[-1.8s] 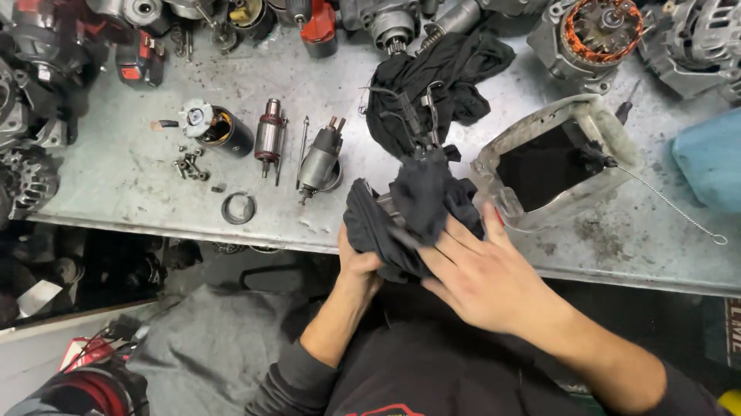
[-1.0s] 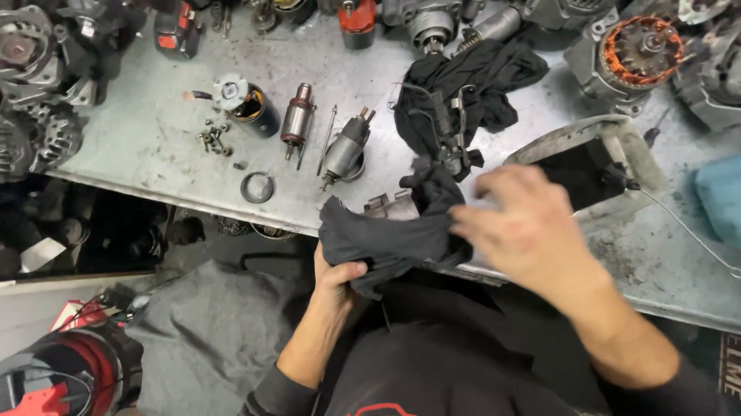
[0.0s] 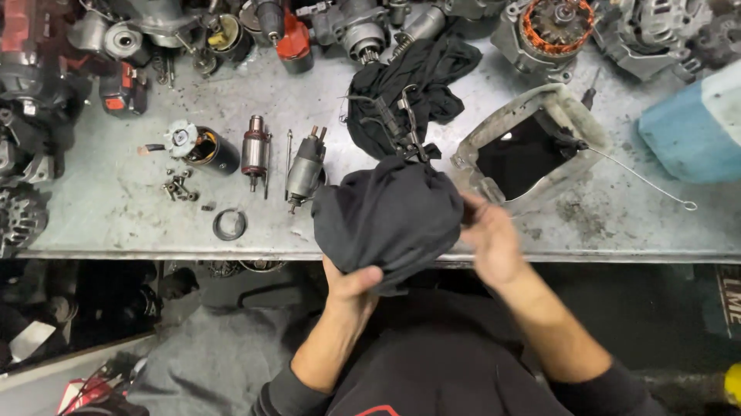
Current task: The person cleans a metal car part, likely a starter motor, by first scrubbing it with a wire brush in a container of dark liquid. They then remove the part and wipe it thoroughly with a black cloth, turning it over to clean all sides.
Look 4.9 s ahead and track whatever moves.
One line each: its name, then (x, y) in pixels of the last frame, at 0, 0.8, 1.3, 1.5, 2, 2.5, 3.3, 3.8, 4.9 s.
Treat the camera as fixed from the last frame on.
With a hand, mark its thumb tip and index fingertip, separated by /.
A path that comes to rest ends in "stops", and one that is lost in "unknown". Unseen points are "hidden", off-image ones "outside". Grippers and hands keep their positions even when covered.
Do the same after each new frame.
black wiping cloth: (388, 220) (366, 226) (384, 203) (424, 206) (430, 226) (415, 233) (465, 230) (470, 243) (437, 220)
left hand: (382, 278)/(355, 210) (330, 247)/(339, 202) (397, 267)/(360, 206) (430, 280)/(398, 219) (408, 274)/(376, 184) (370, 231)/(383, 189) (412, 180)/(429, 193) (417, 226)/(443, 198) (373, 204)/(399, 190)
right hand: (468, 219)/(454, 194) (457, 301)/(459, 279) (420, 232)/(402, 226) (473, 227)/(430, 197) (451, 288)/(440, 213) (436, 301)/(422, 239) (488, 289)/(481, 216) (509, 287)/(474, 229) (521, 211)/(494, 205)

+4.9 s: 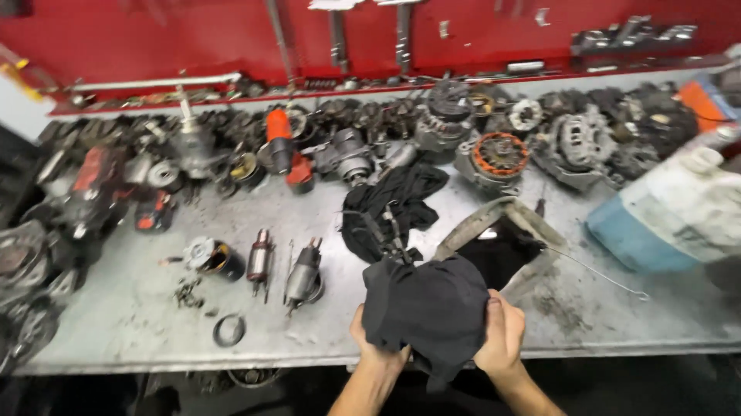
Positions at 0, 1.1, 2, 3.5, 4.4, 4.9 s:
black wiping cloth: (426, 312) (439, 323) (440, 298) (463, 319) (451, 310) (469, 320)
left hand: (369, 300)/(392, 286) (378, 303)/(404, 307) (469, 357)/(419, 272) (448, 356)/(432, 283) (413, 313)/(414, 270) (478, 354)/(446, 275)
right hand: (495, 299)/(473, 295) (510, 317)/(482, 288) (514, 319)/(467, 304) (516, 333)/(464, 294) (502, 303)/(479, 272) (506, 304)/(456, 288)

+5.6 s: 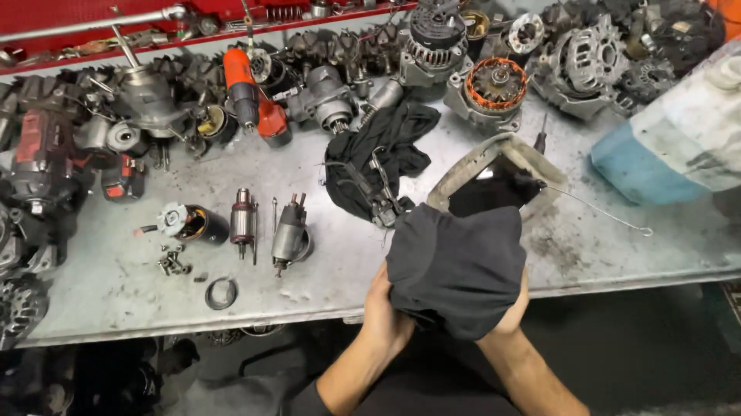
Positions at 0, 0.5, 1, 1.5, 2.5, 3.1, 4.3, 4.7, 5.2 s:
black wiping cloth: (455, 268) (437, 267) (443, 261) (451, 267) (460, 252) (461, 226) (471, 255) (442, 236) (446, 266)
silver starter motor housing: hidden hidden hidden hidden hidden hidden (459, 231) (464, 232) (439, 256)
left hand: (397, 265)/(412, 246) (388, 262)/(396, 253) (404, 270)/(407, 248) (426, 315)/(425, 268) (432, 292)/(422, 247) (430, 251)/(410, 193) (423, 229)/(420, 194) (433, 244)/(419, 209) (411, 261)/(399, 223)
right hand: (517, 258)/(480, 235) (481, 258)/(445, 251) (490, 255)/(445, 246) (504, 260)/(450, 244) (508, 251)/(467, 233) (513, 240)/(490, 222) (493, 231)/(490, 213) (492, 218)/(480, 203) (473, 304)/(466, 260)

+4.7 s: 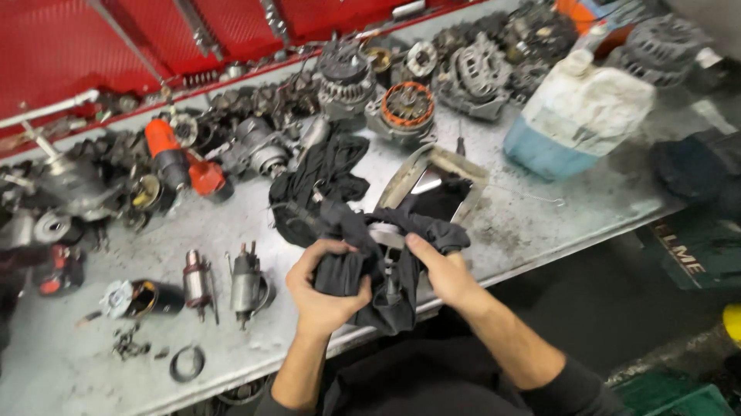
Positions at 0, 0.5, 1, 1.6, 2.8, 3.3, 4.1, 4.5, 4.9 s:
black wiping cloth: (370, 266) (382, 293) (379, 289) (377, 299) (349, 308) (376, 311) (363, 283) (354, 288) (344, 297)
silver starter motor housing: (389, 257) (373, 285) (368, 277) (362, 268) (360, 277) (397, 286) (398, 294) (387, 288) (383, 310)
left hand: (362, 276)/(340, 247) (347, 297)/(328, 263) (355, 292)/(333, 259) (351, 286)/(324, 260) (349, 297)/(322, 275) (362, 297)/(335, 264) (364, 310)/(346, 281) (356, 315)/(339, 284) (348, 322)/(332, 288)
right hand: (412, 238)/(399, 226) (416, 322)/(398, 282) (406, 343)/(382, 295) (408, 353)/(380, 292) (400, 313)/(379, 290) (406, 264)/(400, 234) (405, 288)/(403, 249) (441, 259)/(437, 257) (382, 275)/(369, 261)

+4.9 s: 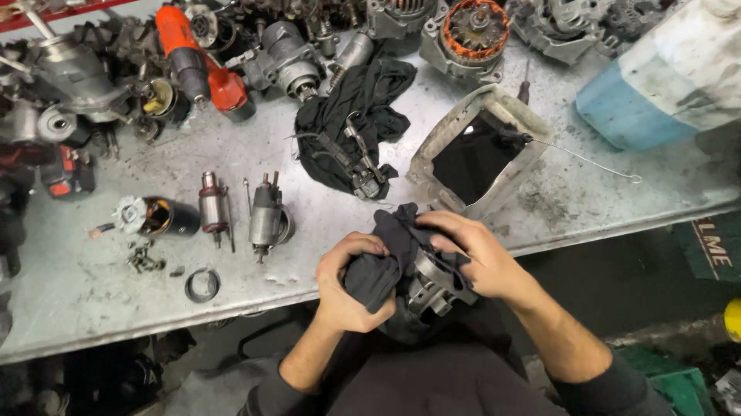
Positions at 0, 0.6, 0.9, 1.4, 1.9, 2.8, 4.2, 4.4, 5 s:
black wiping cloth: (388, 260) (378, 264) (384, 256) (381, 249) (377, 257) (360, 248) (387, 283) (380, 287) (381, 281)
silver starter motor housing: (431, 283) (417, 275) (423, 264) (415, 241) (408, 237) (400, 229) (400, 233) (396, 237) (388, 227)
left hand: (389, 289)/(378, 250) (383, 278)/(366, 239) (389, 274)/(368, 232) (393, 264)/(370, 224) (379, 268)/(355, 228) (369, 257)/(334, 223) (352, 259)/(364, 224) (350, 258)/(360, 224) (341, 258)/(356, 225)
right hand: (436, 245)/(420, 223) (434, 261)/(421, 230) (443, 265)/(432, 232) (418, 288)/(416, 255) (421, 279)/(417, 264) (412, 272)/(410, 255) (430, 321)/(443, 269) (432, 335)/(440, 277) (430, 345)/(432, 264)

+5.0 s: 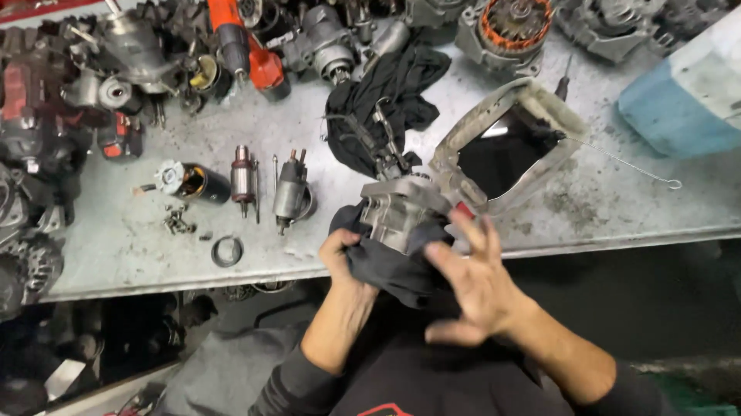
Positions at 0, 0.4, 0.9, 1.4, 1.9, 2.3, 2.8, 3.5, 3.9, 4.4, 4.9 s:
black wiping cloth: (388, 266) (389, 276) (390, 280) (397, 273) (389, 282) (379, 284) (392, 319) (361, 260) (364, 300) (411, 294) (413, 296)
silver starter motor housing: (399, 215) (400, 227) (399, 230) (404, 219) (388, 227) (381, 230) (390, 267) (371, 304) (390, 274) (427, 247) (432, 248)
left hand: (351, 241)/(369, 211) (351, 243)/(371, 213) (353, 243)/(376, 218) (388, 235)/(395, 201) (405, 226)/(406, 201) (387, 252)/(391, 208) (338, 263)/(375, 232) (325, 278)/(345, 228) (328, 267)/(338, 231) (346, 256)/(363, 230) (359, 244)/(366, 216)
right hand: (431, 333)/(439, 251) (434, 339)/(425, 265) (433, 335)/(437, 259) (442, 325)/(445, 255) (431, 322)/(433, 251) (412, 311)/(425, 241) (464, 267)/(457, 257) (399, 285)/(372, 258) (428, 264)/(397, 212) (479, 216)/(418, 218) (486, 236)/(412, 236)

